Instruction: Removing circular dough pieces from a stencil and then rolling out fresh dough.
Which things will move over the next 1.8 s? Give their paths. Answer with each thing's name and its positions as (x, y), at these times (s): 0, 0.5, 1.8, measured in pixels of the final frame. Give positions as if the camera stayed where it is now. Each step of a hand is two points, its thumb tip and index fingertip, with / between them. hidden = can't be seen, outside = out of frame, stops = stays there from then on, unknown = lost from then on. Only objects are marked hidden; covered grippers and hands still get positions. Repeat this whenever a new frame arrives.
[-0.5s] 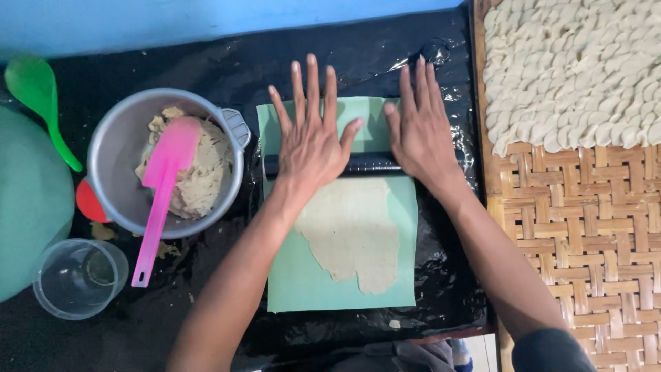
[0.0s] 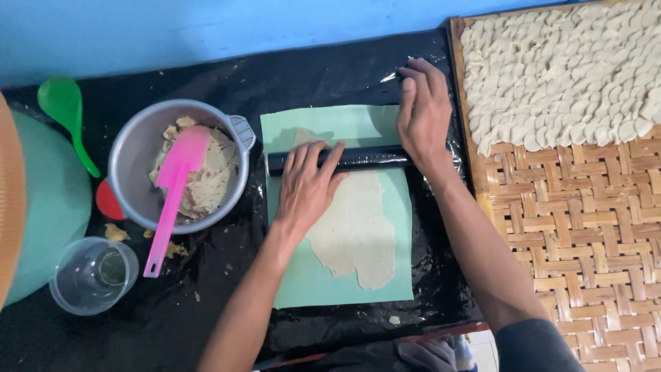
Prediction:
black rolling pin: (357, 158) (357, 185) (338, 153)
pink spatula: (176, 191) (176, 191) (152, 193)
left hand: (346, 175)/(339, 143) (346, 208)/(332, 181) (168, 200)/(144, 190)
right hand: (410, 78)/(404, 71) (377, 185)/(383, 157) (356, 128)/(373, 98)

